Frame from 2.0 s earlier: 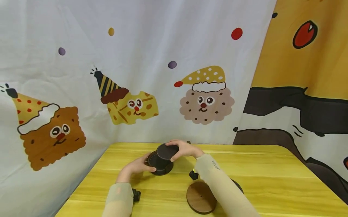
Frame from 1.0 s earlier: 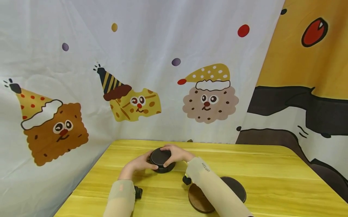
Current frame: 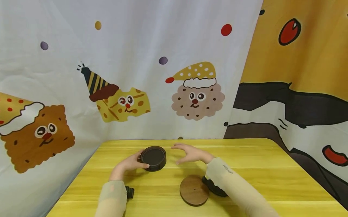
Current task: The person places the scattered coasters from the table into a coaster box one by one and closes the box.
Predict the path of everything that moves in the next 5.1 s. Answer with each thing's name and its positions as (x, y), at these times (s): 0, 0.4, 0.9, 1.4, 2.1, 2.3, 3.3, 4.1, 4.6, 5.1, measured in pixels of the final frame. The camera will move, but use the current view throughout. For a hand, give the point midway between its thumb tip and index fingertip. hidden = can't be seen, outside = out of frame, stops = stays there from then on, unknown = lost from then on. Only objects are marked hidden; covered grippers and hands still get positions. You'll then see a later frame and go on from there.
dark round coaster: (219, 187) (219, 187) (220, 184) (219, 183) (216, 167) (214, 163) (181, 154) (154, 152) (150, 155) (150, 157)
right hand: (174, 156) (200, 168) (218, 185) (218, 186) (215, 171) (214, 167) (181, 157) (154, 154) (150, 158) (150, 159)

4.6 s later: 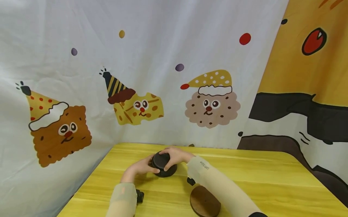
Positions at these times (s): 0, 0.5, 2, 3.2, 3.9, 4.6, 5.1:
round wooden lid: (205, 201) (205, 201) (205, 201) (201, 180) (187, 161) (169, 154) (164, 157)
right hand: (161, 163) (162, 163) (203, 204) (200, 184) (186, 165) (167, 156) (162, 159)

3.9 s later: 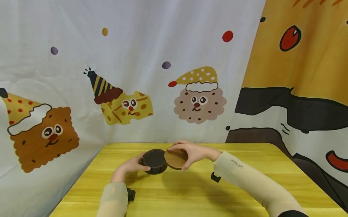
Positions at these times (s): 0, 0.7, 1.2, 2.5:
round wooden lid: (177, 157) (159, 151) (155, 154) (153, 158)
right hand: (176, 161) (158, 154) (153, 156) (152, 159)

